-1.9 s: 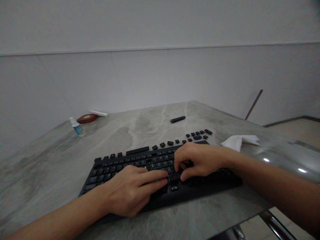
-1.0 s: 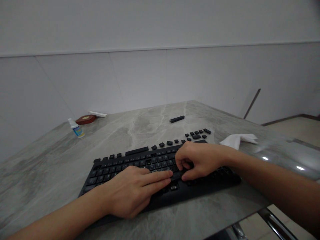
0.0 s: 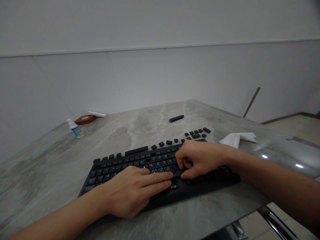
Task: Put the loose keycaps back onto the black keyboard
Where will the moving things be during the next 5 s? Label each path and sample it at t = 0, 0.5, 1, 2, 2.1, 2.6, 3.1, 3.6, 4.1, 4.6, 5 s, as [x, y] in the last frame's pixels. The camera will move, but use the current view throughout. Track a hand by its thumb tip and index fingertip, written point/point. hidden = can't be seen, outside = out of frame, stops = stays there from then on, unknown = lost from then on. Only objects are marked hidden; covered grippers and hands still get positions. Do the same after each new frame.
small black keycap: [186, 134] [186, 134] [186, 134] [186, 134] [186, 134] [186, 134] [186, 134] [186, 134] [185, 133] [195, 174] [190, 172]
left hand: [151, 193]/[172, 184] [150, 193]/[172, 185] [151, 194]/[173, 184] [153, 196]/[172, 185] [153, 197]/[173, 186] [154, 209]/[171, 186] [154, 208]/[171, 189] [155, 201]/[172, 190] [160, 197]/[172, 190] [177, 184]/[187, 181] [178, 186]/[189, 180]
right hand: [186, 178]/[183, 172] [183, 180]/[183, 173] [182, 178]/[194, 168] [204, 149]/[221, 148] [207, 152]/[223, 150] [207, 157]/[221, 150] [201, 144]/[213, 143] [187, 134]/[186, 133] [185, 134]/[185, 135] [194, 174]/[197, 177] [194, 175]/[200, 180]

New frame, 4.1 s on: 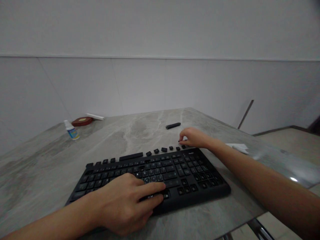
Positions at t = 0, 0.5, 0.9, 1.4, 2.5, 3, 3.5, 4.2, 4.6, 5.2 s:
small black keycap: [180, 141] [185, 183] [182, 181] [182, 181] [185, 180] stops
small black keycap: [187, 141] [187, 141] [187, 141] [187, 141] [187, 141] [187, 141] [186, 140] [193, 157] [198, 176] [197, 176]
left hand: [151, 206]/[163, 199] [168, 193]/[178, 190] [169, 195]/[180, 189] [169, 194]/[181, 189] [168, 200]/[185, 192] stops
right hand: [180, 142]/[180, 142] [186, 183]/[189, 187] [186, 184]/[191, 189] [186, 183]/[189, 190] [186, 147]/[194, 154] [189, 138]/[188, 139] [186, 139]/[186, 140] [194, 156]/[195, 159] [203, 180]/[200, 182] [202, 180]/[198, 182]

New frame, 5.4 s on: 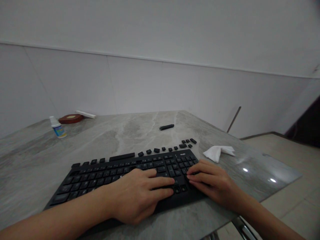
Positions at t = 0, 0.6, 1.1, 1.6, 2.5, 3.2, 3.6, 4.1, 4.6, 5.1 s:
right hand: [192, 179]/[189, 183] [192, 180]/[191, 183] [192, 179]/[191, 181] [194, 179]/[189, 171] [192, 179]/[189, 181] [193, 183]/[189, 187] [191, 185]/[192, 195] [184, 130]/[185, 133] [186, 139]/[185, 140] [182, 138]/[182, 140]

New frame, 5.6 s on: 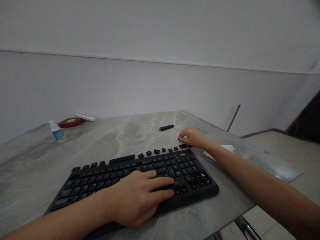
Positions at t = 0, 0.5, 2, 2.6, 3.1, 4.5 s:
small black keycap: [179, 139] [180, 133] [192, 175] stops
small black keycap: [187, 141] [187, 141] [187, 141] [187, 141] [187, 141] [196, 162]
right hand: [180, 139]/[180, 140] [180, 133]/[180, 135] [198, 178]/[194, 180] [198, 181]/[198, 188] [185, 130]/[190, 135] [201, 165]/[200, 167]

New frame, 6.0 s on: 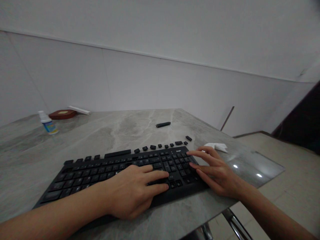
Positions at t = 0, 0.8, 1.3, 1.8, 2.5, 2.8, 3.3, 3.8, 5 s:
long black keycap: [189, 138] [189, 138] [189, 138] [189, 138] [189, 138] [189, 138] [189, 138] [193, 136] [202, 170]
right hand: [200, 170]/[188, 167] [197, 173]/[195, 177] [197, 172]/[194, 174] [197, 171]/[199, 176] [198, 173]/[194, 176] [198, 174]/[196, 181] [187, 136]/[191, 141] [190, 139]/[189, 139] [202, 172]/[198, 169]

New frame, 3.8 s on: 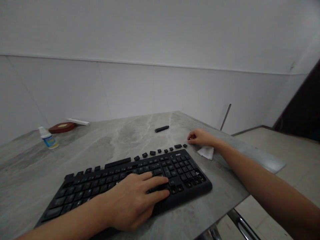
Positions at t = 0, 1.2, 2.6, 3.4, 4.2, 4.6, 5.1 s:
long black keycap: [190, 138] [200, 172] stops
right hand: [188, 141]/[188, 141] [201, 174]/[197, 171] [204, 174]/[198, 173] [201, 172]/[199, 173] [200, 169]/[206, 178] [199, 174]/[199, 174] [201, 171]/[198, 176]

